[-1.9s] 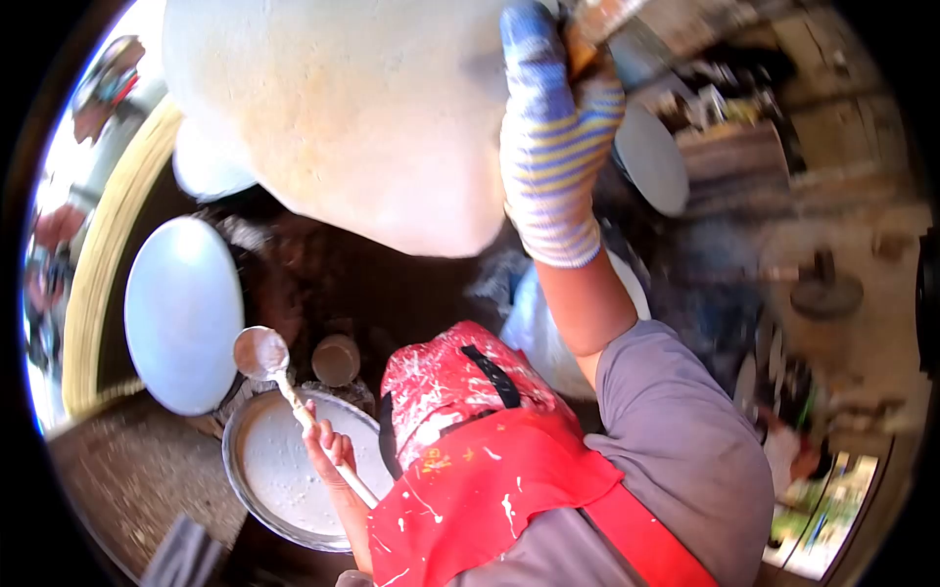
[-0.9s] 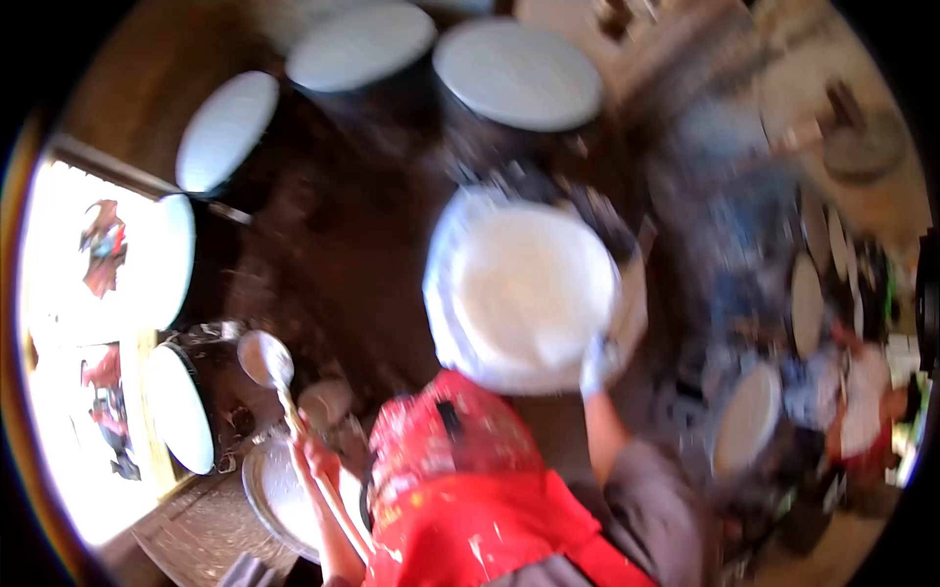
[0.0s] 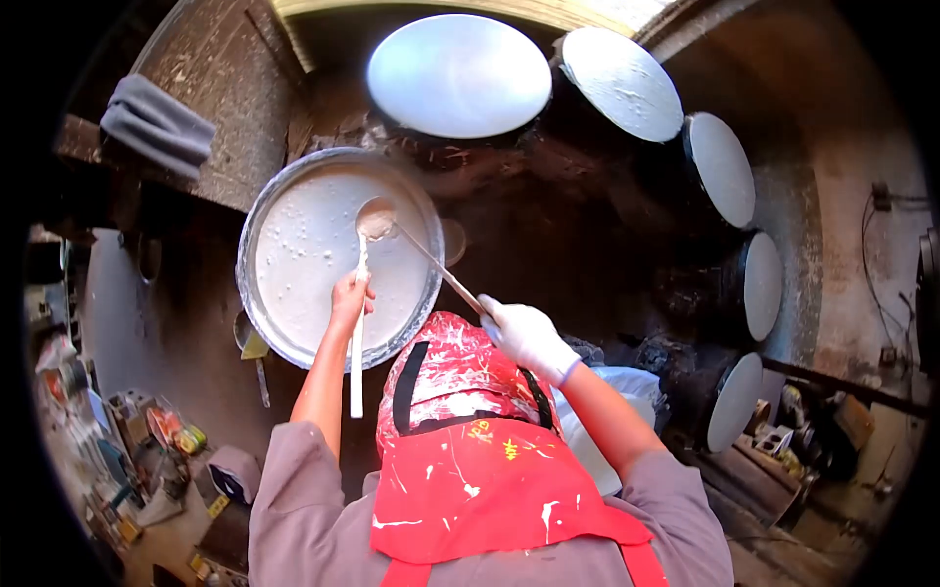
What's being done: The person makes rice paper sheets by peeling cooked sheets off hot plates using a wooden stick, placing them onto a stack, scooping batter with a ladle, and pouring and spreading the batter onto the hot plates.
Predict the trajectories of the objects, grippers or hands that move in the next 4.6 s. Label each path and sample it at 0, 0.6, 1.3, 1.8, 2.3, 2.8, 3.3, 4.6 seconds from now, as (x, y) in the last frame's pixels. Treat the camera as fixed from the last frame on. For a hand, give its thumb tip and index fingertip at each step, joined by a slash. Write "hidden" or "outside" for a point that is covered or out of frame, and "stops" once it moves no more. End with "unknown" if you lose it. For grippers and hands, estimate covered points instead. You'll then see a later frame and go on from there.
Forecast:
metal ladle with long white handle: (361, 279) (388, 296) (336, 284) (318, 319) (483, 135) (528, 76) (497, 52) (402, 67)
long flat wooden stick: (441, 269) (438, 270) (405, 200) (374, 210) (592, 94) (578, 94) (548, 105) (515, 48)
left hand: (367, 274)/(372, 279) (381, 281)/(396, 281) (328, 264)/(333, 267) (318, 315)/(326, 312) (491, 128)/(489, 131) (540, 71)/(535, 64) (501, 62)/(500, 40) (407, 67)/(400, 51)
right hand: (487, 317)/(484, 301) (498, 307)/(489, 293) (527, 290)/(511, 240) (494, 283)/(473, 240) (645, 177)/(645, 147) (609, 164)/(611, 136) (554, 170)/(563, 155) (513, 92)/(521, 86)

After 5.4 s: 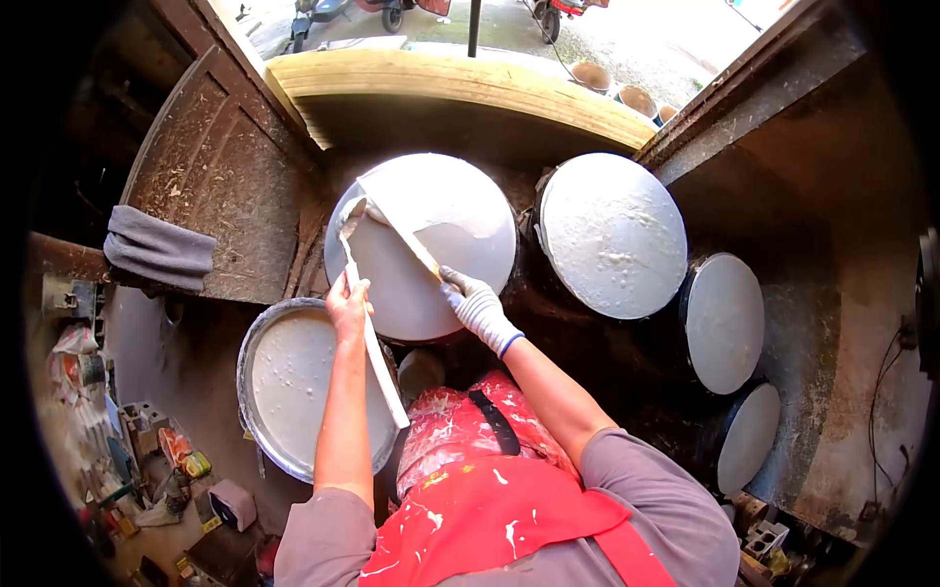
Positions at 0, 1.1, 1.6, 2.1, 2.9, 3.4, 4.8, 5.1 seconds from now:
metal ladle with long white handle: (354, 282) (343, 345) (340, 367) (340, 391) (363, 396) (353, 398) (370, 422) (389, 426)
long flat wooden stick: (402, 232) (431, 187) (393, 219) (379, 241) (447, 293) (457, 309) (484, 306) (501, 295)
left hand: (367, 282)/(356, 267) (334, 339)/(343, 336) (333, 364)/(340, 357) (329, 386)/(338, 378) (362, 395)/(368, 387) (352, 403)/(360, 380) (361, 429)/(375, 413) (384, 434)/(394, 416)
right hand: (448, 288)/(446, 272) (484, 222)/(477, 214) (464, 229)/(456, 226) (452, 233)/(443, 230) (525, 288)/(514, 281) (489, 396)/(496, 364) (536, 348)/(531, 362) (550, 328)/(547, 343)

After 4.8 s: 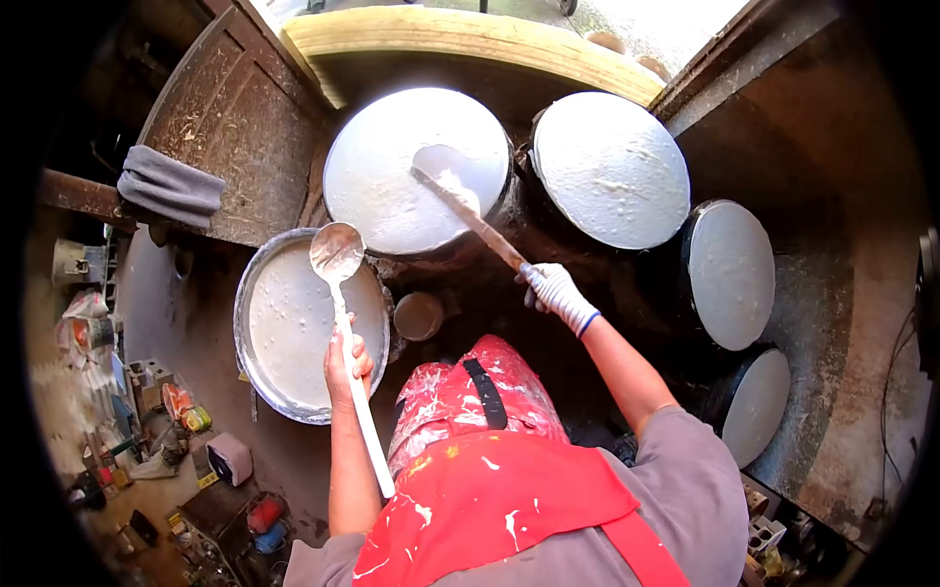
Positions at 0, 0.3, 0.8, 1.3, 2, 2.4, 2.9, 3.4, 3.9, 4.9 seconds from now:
metal ladle with long white handle: (344, 326) (362, 328) (378, 328) (366, 324) (341, 322) (347, 322) (349, 324) (365, 240) (382, 258) (380, 267)
long flat wooden stick: (473, 220) (488, 206) (515, 179) (499, 158) (505, 162) (493, 156) (454, 205) (501, 174) (413, 231) (520, 197)
left hand: (333, 331)/(350, 317) (354, 334)/(368, 320) (370, 334)/(385, 317) (357, 335)/(373, 317) (333, 337)/(352, 318) (337, 337)/(356, 319) (340, 334)/(358, 315) (356, 222)/(374, 218) (386, 218)/(395, 219) (370, 265)/(396, 252)
right hand: (524, 266)/(520, 284) (538, 242)/(537, 261) (569, 220)/(569, 238) (540, 196)/(537, 219) (528, 230)/(529, 207) (508, 220)/(512, 200) (495, 256)/(492, 234) (554, 226)/(544, 208) (453, 307)/(449, 275) (509, 297)/(504, 283)

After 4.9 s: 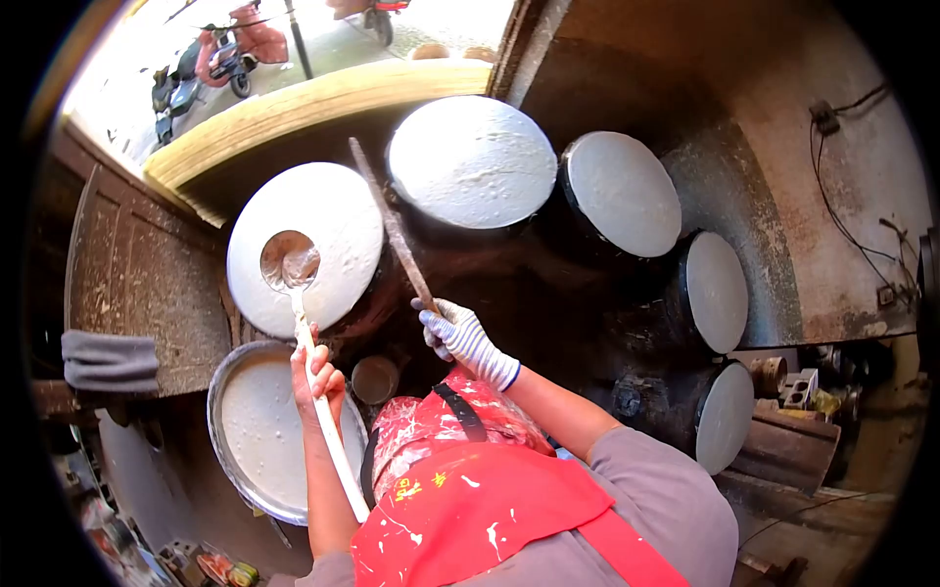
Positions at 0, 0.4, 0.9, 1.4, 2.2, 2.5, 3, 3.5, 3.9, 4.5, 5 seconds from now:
metal ladle with long white handle: (307, 345) (365, 261) (308, 444) (327, 472) (319, 468) (318, 465) (327, 466) (342, 468) (322, 472) (335, 466) (388, 398)
long flat wooden stick: (392, 227) (467, 170) (416, 312) (407, 409) (396, 396) (395, 407) (401, 403) (394, 403) (377, 415) (433, 410) (382, 127)
left hand: (298, 347)/(314, 325) (360, 271)/(373, 248) (312, 451)/(310, 434) (323, 471)/(326, 461) (311, 465)/(318, 453) (311, 460)/(320, 450) (321, 467)/(330, 454) (335, 469)/(343, 455) (319, 474)/(326, 463) (332, 466)/(341, 456) (387, 399)/(400, 391)
right hand: (425, 315)/(416, 306) (498, 233)/(488, 240) (501, 342)/(502, 347) (438, 421)/(445, 425) (405, 414)/(406, 424) (400, 424)/(395, 429) (409, 418)/(409, 427) (402, 416)/(405, 427) (382, 426)/(384, 433) (468, 440)/(463, 441) (406, 197)/(434, 169)

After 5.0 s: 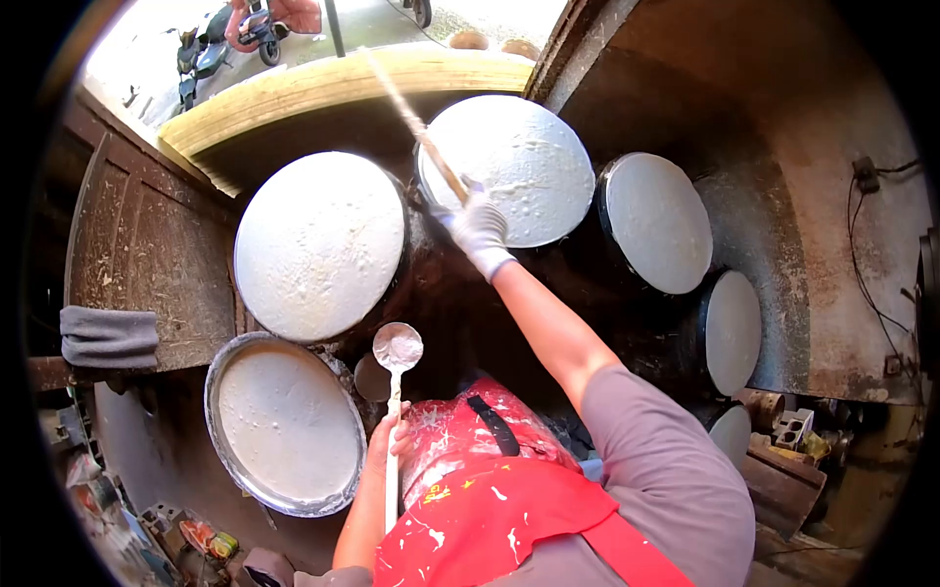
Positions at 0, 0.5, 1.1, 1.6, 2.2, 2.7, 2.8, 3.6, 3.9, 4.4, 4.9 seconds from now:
metal ladle with long white handle: (394, 414) (396, 394) (403, 404) (507, 423) (523, 444) (311, 467) (303, 451) (229, 552) (281, 490) (299, 484) (566, 246)
long flat wooden stick: (416, 126) (418, 100) (830, 321) (640, 571) (640, 544) (397, 482) (359, 463) (289, 517) (292, 492) (321, 440) (606, 281)
round white rice paper sheet: (507, 170) (510, 168) (707, 245) (581, 503) (588, 515) stops
left hand: (393, 416)/(407, 408) (395, 404)/(409, 396) (398, 410)/(415, 407) (503, 424)/(513, 425) (519, 442)/(529, 444) (312, 464)/(319, 464) (305, 445)/(313, 450) (226, 560)/(227, 530) (272, 480)/(279, 473) (297, 487)/(307, 476) (578, 245)/(579, 236)
right hand: (435, 209)/(468, 179) (456, 165)/(471, 162) (761, 306)/(750, 311) (600, 558)/(598, 557) (600, 550)/(595, 550) (451, 528)/(444, 502) (395, 492)/(394, 476) (423, 533)/(389, 517) (410, 521)/(383, 502) (422, 500)/(400, 477) (607, 364)/(623, 338)

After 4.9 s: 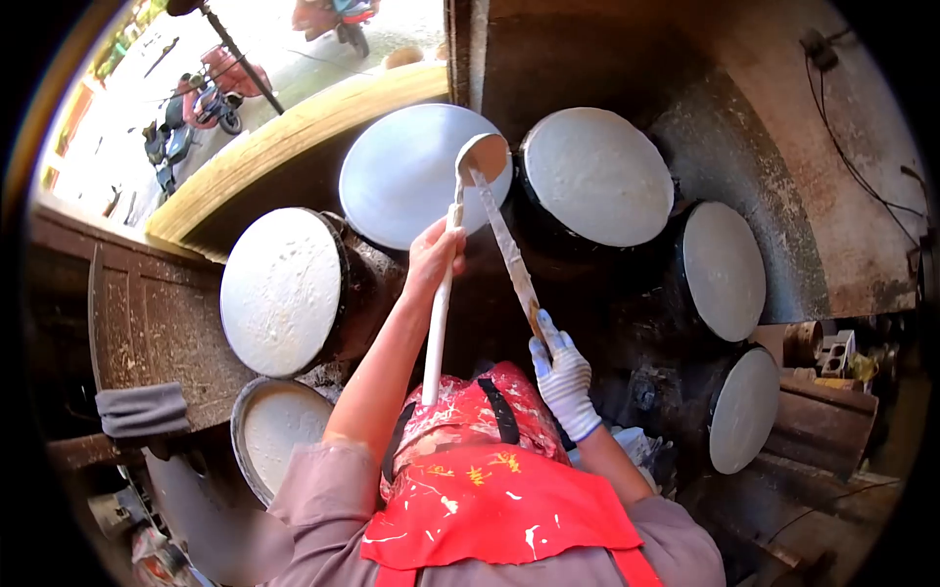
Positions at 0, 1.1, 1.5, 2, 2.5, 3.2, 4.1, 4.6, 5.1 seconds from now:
metal ladle with long white handle: (452, 235) (430, 144) (382, 168) (376, 170) (368, 187) (356, 193) (344, 223) (340, 248) hidden
long flat wooden stick: (510, 257) (490, 209) (457, 154) (485, 165) (478, 156) (411, 172) (419, 170) (427, 166) (432, 164)
left hand: (462, 230)/(467, 221) (433, 154)/(438, 131) (387, 173)/(386, 146) (383, 175)/(379, 152) (374, 189)/(369, 171) (365, 191)/(363, 180) (340, 215)/(347, 216) (333, 240)/(341, 240) unknown
right hand: (535, 342)/(545, 311) (460, 275)/(477, 264) (439, 210)/(453, 203) (463, 216)/(476, 207) (462, 208)/(472, 200) (429, 210)/(429, 202) (473, 196)/(468, 192) (483, 184)/(478, 180) (487, 177)/(480, 173)

